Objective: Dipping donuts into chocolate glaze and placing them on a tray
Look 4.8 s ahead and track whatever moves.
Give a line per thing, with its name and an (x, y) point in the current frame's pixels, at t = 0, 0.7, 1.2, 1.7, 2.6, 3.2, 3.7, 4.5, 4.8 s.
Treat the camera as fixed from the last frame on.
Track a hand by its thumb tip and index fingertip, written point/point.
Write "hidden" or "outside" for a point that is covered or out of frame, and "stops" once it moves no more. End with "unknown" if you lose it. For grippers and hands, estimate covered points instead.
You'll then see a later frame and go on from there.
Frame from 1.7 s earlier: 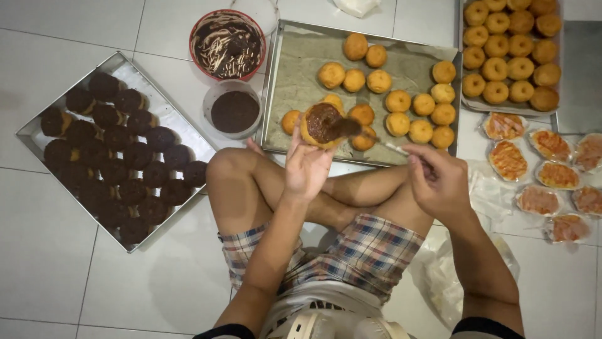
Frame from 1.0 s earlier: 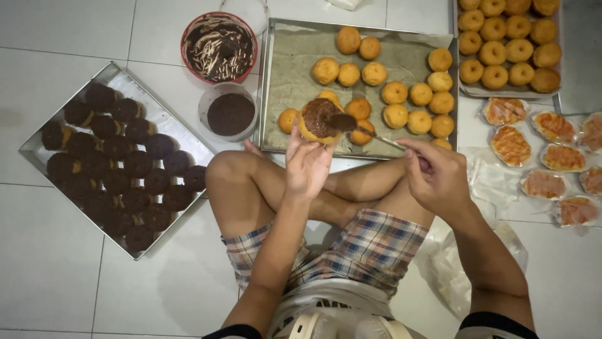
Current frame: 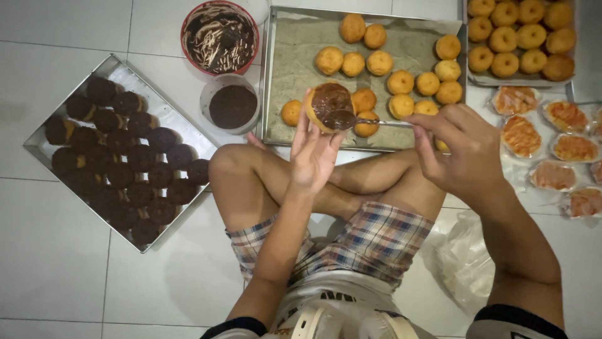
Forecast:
metal spoon: (378, 122) (382, 127) (387, 121) (387, 121) (399, 120) (397, 120) (391, 131) (383, 137) (389, 130)
left hand: (320, 127)/(309, 91) (312, 125)/(309, 97) (313, 125)/(310, 98) (314, 129)/(315, 102) (319, 135)/(320, 106) (324, 140)/(317, 104) (327, 139)/(302, 94) (331, 135)/(297, 96) (331, 135)/(308, 94)
right hand: (417, 123)/(407, 121) (415, 132)/(408, 128) (427, 129)/(418, 125) (426, 130)/(418, 122) (443, 124)/(437, 122) (432, 133)/(426, 129) (418, 144)/(415, 140) (408, 150)/(402, 145) (417, 146)/(414, 140)

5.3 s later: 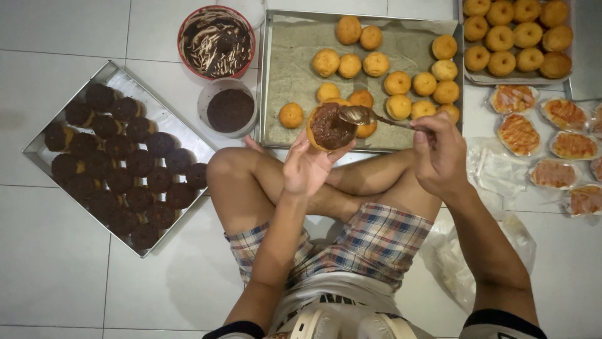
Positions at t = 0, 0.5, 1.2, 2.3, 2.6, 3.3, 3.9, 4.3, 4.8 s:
metal spoon: (386, 121) (398, 120) (385, 134) (379, 139) (378, 124) (386, 118) (391, 115) (385, 127) (383, 129)
left hand: (309, 143)/(323, 110) (312, 143)/(321, 106) (320, 147)/(324, 108) (314, 136)/(312, 102) (320, 144)/(317, 109) (318, 147)/(318, 110) (313, 148)/(317, 115) stops
right hand: (421, 130)/(412, 121) (425, 136)/(420, 130) (422, 142)/(417, 143) (411, 141)/(406, 139) (419, 127)/(410, 124) (427, 123)/(419, 121) (433, 118)/(429, 120) (425, 128)/(418, 129) (427, 133)/(422, 134)

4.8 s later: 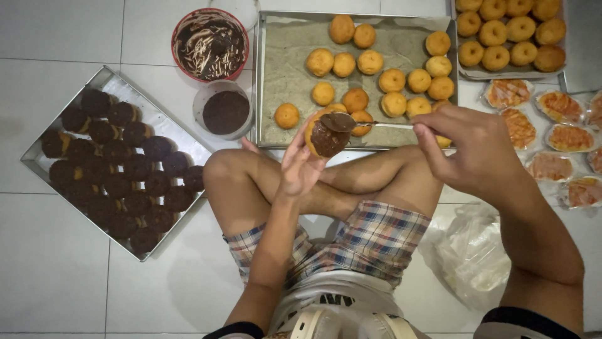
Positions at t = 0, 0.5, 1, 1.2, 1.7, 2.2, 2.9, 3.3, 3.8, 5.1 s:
donut with chocolate topping: (327, 134) (328, 134) (319, 130) (321, 130) (318, 124) (318, 123) (327, 127) (332, 130) stops
metal spoon: (374, 124) (376, 125) (390, 120) (388, 134) (379, 130) (377, 130) (387, 120) (390, 119) (392, 120) (384, 117)
left hand: (310, 148)/(314, 115) (310, 148)/(317, 114) (298, 142)/(315, 115) (300, 141)/(315, 115) (299, 136)/(318, 113) (298, 135)/(308, 108) (310, 140)/(321, 112) (320, 144)/(319, 109) (313, 146)/(317, 113) (318, 148)/(319, 114)
right hand: (418, 127)/(413, 128) (420, 127)/(415, 129) (435, 126)/(425, 122) (424, 136)/(417, 133) (416, 137)/(411, 134) (411, 137)/(406, 132) (424, 125)/(419, 125) (431, 124)/(426, 126) (434, 126)/(429, 130) (425, 123)/(420, 123)

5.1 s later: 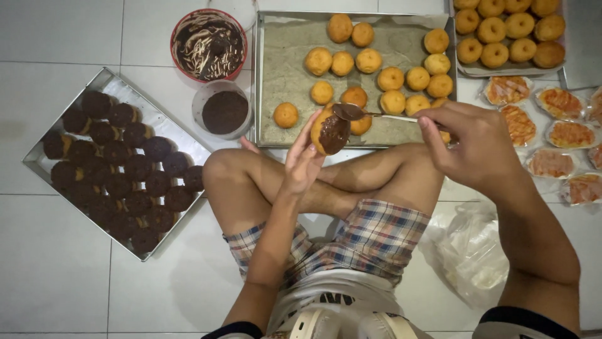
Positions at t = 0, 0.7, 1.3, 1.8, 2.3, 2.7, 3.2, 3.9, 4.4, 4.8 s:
donut with chocolate topping: (330, 130) (328, 127) (323, 127) (322, 126) (325, 128) (325, 127) (309, 117) (302, 112) (299, 112) (296, 114)
metal spoon: (382, 115) (369, 133) (361, 115) (367, 115) (370, 117) (365, 128) (371, 106) (350, 124) (353, 125) (363, 114)
left hand: (317, 146)/(318, 113) (316, 143)/(315, 109) (308, 142)/(308, 109) (307, 143)/(309, 108) (312, 143)/(310, 110) (311, 143)/(310, 110) (295, 136)/(300, 104) (289, 136)/(288, 102) (284, 133)/(283, 102) (282, 133)/(282, 102)
right hand: (422, 120)/(418, 120) (405, 136)/(401, 134) (398, 118)/(395, 116) (407, 119)/(403, 121) (410, 122)/(405, 124) (405, 129)/(400, 130) (411, 113)/(404, 110) (385, 128)/(379, 125) (387, 127)/(382, 127) (399, 118)/(389, 113)

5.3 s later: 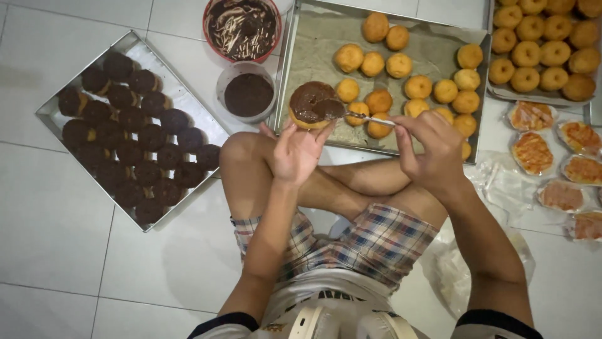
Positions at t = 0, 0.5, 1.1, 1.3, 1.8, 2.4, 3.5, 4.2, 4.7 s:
donut with chocolate topping: (312, 105) (313, 106) (237, 113) (212, 112) (218, 97) (249, 82) (252, 95) stops
metal spoon: (363, 117) (374, 110) (315, 53) (286, 35) (260, 45) stops
left hand: (294, 123)/(304, 96) (293, 122)/(307, 97) (224, 134)/(223, 102) (203, 131)/(205, 109) (212, 117)/(202, 93) (236, 105)/(230, 86) (234, 105)/(224, 93) (233, 104)/(224, 99) (234, 103)/(225, 98)
right hand: (398, 125)/(390, 121) (405, 117)/(396, 113) (343, 66)/(330, 56) (298, 40)/(293, 40) (261, 94)/(255, 66) (263, 98)/(261, 72) (259, 107)/(247, 88) (252, 105)/(246, 85) (255, 104)/(240, 85)

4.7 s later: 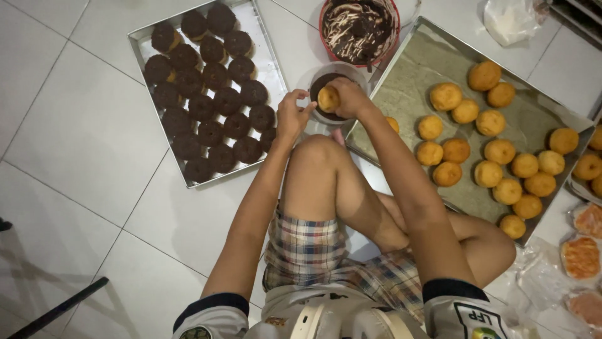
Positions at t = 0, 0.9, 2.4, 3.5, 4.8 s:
donut with chocolate topping: (328, 99) (354, 90) outside (232, 9) (240, 10)
left hand: (315, 103)/(307, 95) (315, 103)/(308, 97) (125, 38)/(143, 51) (179, 40)/(159, 31) (198, 42)/(188, 45)
right hand: (332, 110)/(324, 86) (369, 95)/(354, 74) (224, 4)/outside (249, 24)/(240, 12) (255, 28)/(247, 1)

